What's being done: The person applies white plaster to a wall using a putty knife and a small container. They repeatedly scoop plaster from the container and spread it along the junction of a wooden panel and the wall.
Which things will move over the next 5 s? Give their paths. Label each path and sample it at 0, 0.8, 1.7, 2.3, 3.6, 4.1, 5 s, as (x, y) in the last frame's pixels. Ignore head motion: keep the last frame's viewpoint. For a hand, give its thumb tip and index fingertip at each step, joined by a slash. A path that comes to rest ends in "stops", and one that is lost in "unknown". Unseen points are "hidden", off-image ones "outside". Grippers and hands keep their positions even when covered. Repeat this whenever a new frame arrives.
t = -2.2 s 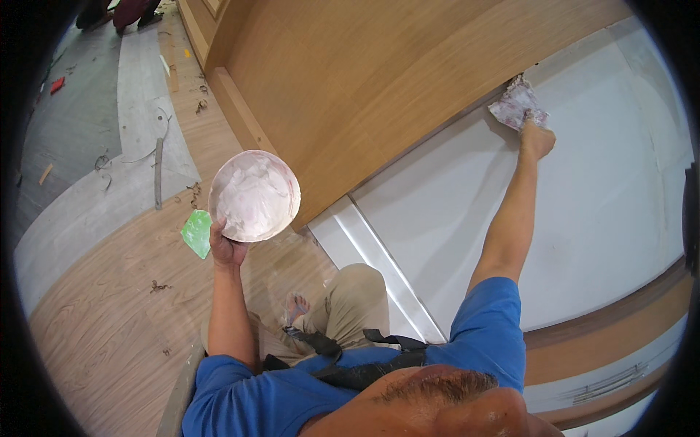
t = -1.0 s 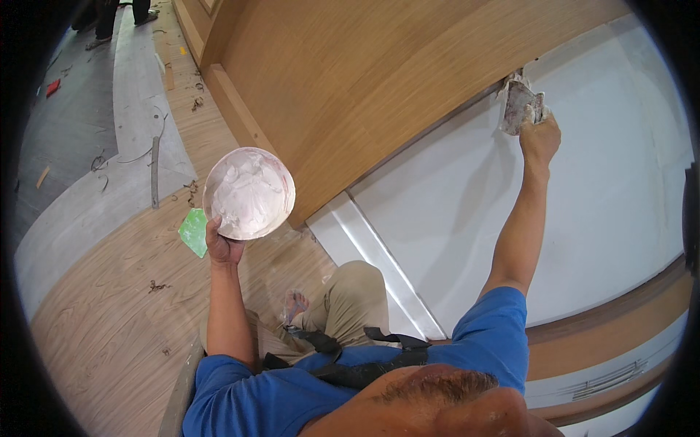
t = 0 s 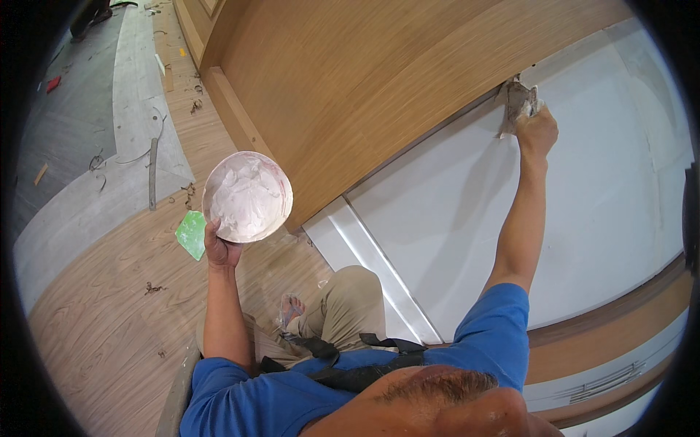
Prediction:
plaster-covered putty knife: (522, 106) (513, 127) (483, 150) (535, 134) (500, 115) (534, 115) (492, 115)
right hand: (526, 104)/(531, 108) (519, 130)/(523, 136) (490, 154)/(497, 162) (535, 140)/(539, 147) (502, 120)/(506, 124) (538, 116)/(543, 123) (498, 121)/(507, 135)

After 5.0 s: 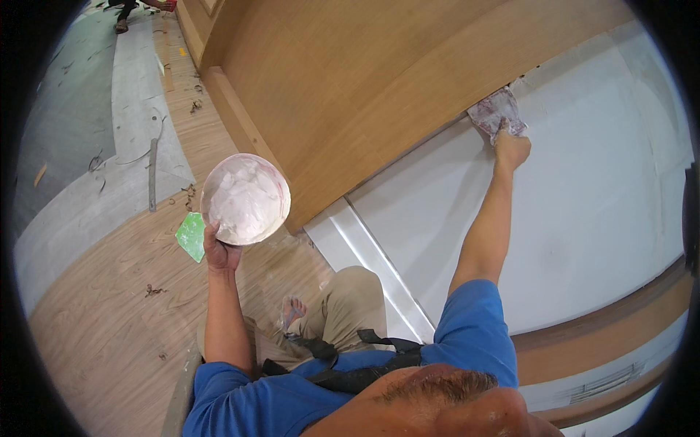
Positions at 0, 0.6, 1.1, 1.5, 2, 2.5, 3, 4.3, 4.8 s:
plaster-covered putty knife: (497, 115) (506, 143) (494, 131) (508, 114) (539, 98) (570, 91) (541, 92) (530, 101) (554, 86)
right hand: (502, 121)/(512, 136) (512, 147)/(522, 158) (502, 135)/(506, 135) (520, 117)/(522, 117) (550, 93)/(553, 96) (575, 92)/(583, 102) (548, 96)/(552, 104) (538, 94)/(545, 95) (566, 80)/(571, 82)

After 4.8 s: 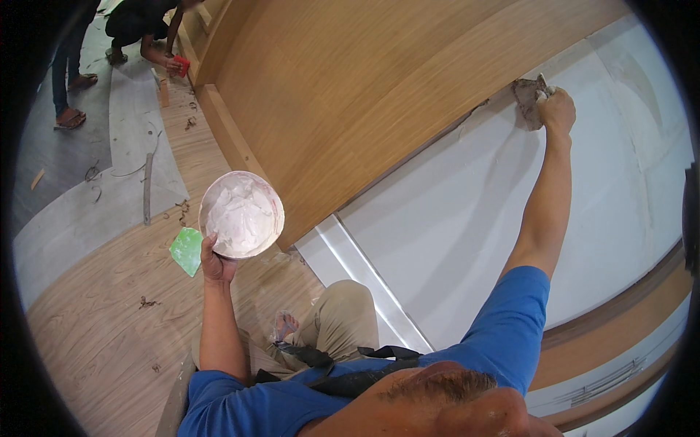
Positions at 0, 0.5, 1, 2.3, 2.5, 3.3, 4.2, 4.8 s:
round plaster container: (242, 215) (241, 216) (240, 216) (237, 215) (239, 215) (237, 217) (232, 207) (221, 202)
plaster-covered putty knife: (532, 99) (557, 86) (542, 145) (523, 145) (457, 173) (303, 194) (288, 232) (307, 235)
left hand: (213, 235)/(222, 213) (212, 236)/(223, 213) (210, 237)/(220, 214) (211, 237)/(220, 213) (210, 236)/(219, 213) (205, 238)/(220, 212) (204, 228)/(215, 204) (192, 228)/(204, 203)
right hand: (543, 93)/(548, 94) (567, 82)/(571, 86) (547, 151)/(551, 154) (529, 146)/(532, 153) (469, 181)/(468, 175) (318, 189)/(314, 189) (291, 216)/(292, 218) (308, 217)/(310, 220)

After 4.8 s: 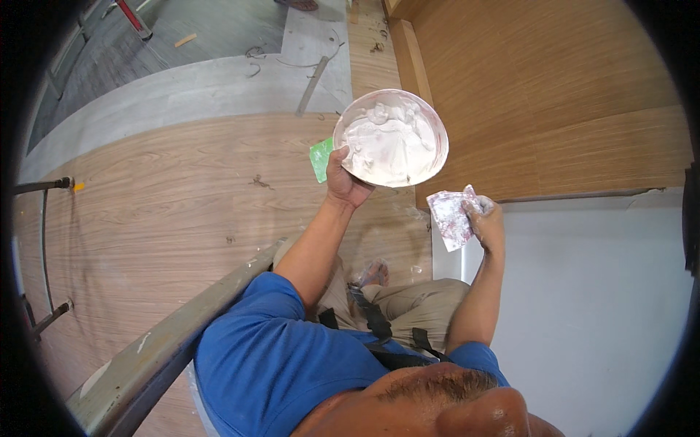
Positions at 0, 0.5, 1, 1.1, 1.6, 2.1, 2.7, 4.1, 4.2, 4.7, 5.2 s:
round plaster container: (390, 138) (385, 139) (393, 143) (388, 139) (388, 140) (400, 155) (403, 156) (420, 173) stops
plaster-covered putty knife: (455, 216) (466, 176) (445, 181) (439, 197) (465, 191) (468, 194) (470, 190) (446, 204) (449, 195) (475, 189) (563, 229)
left hand: (347, 148)/(371, 128) (346, 154)/(368, 128) (346, 156)/(374, 129) (343, 153)/(368, 126) (356, 156)/(370, 133) (374, 164)/(386, 142) (375, 164)/(390, 146) (394, 186)/(407, 165) (394, 184)/(406, 164) (377, 173)/(401, 153) (371, 169)/(397, 151)
right hand: (467, 200)/(466, 203) (476, 185)/(478, 173) (455, 184)/(452, 177) (452, 191)/(450, 186) (474, 194)/(475, 185) (477, 193)/(477, 188) (481, 189)/(481, 185) (451, 201)/(457, 200) (455, 201)/(459, 199) (467, 220)/(464, 202) (557, 245)/(564, 248)

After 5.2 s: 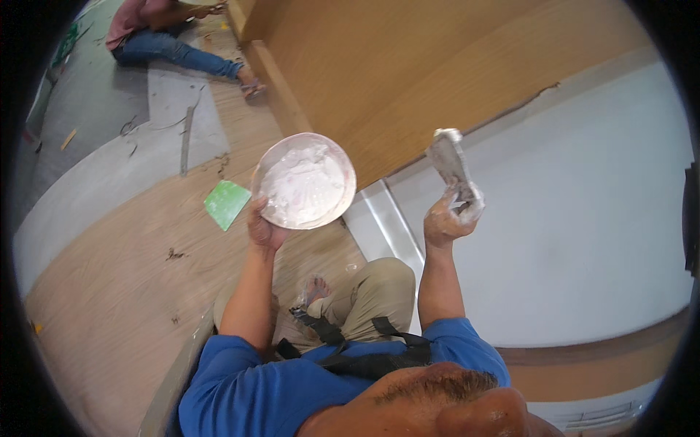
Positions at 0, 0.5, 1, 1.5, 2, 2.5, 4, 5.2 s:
plaster-covered putty knife: (454, 169) (526, 145) (523, 137) (521, 138) (545, 150) (536, 131) (552, 126) (534, 152)
right hand: (455, 185)/(463, 185) (535, 154)/(534, 155) (530, 146)/(532, 148) (529, 150)/(533, 159) (552, 153)/(556, 148) (542, 135)/(544, 135) (560, 132)/(562, 136) (545, 154)/(546, 150)

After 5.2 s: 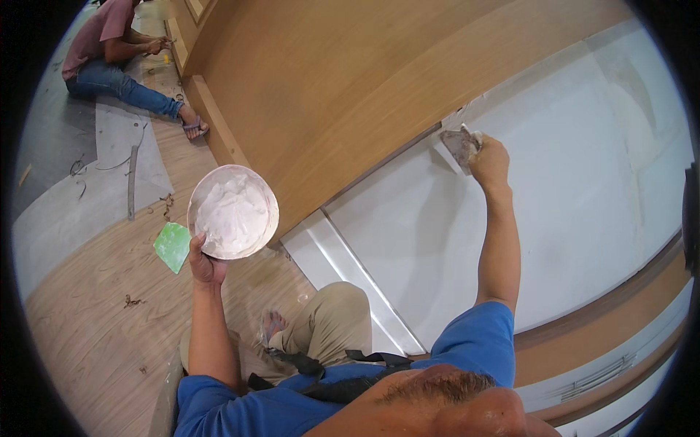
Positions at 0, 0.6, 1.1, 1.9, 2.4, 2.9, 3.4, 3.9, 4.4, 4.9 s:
plaster-covered putty knife: (462, 147) (495, 115) (454, 143) (509, 105) (569, 106) (327, 186) (326, 198) (300, 203) (273, 199) (272, 194)
right hand: (473, 147)/(474, 143) (500, 119)/(502, 119) (463, 145)/(465, 144) (519, 99)/(522, 99) (566, 104)/(570, 115) (342, 188)/(342, 185) (333, 202)/(333, 195) (309, 209)/(308, 197) (280, 210)/(272, 197) (288, 211)/(280, 197)

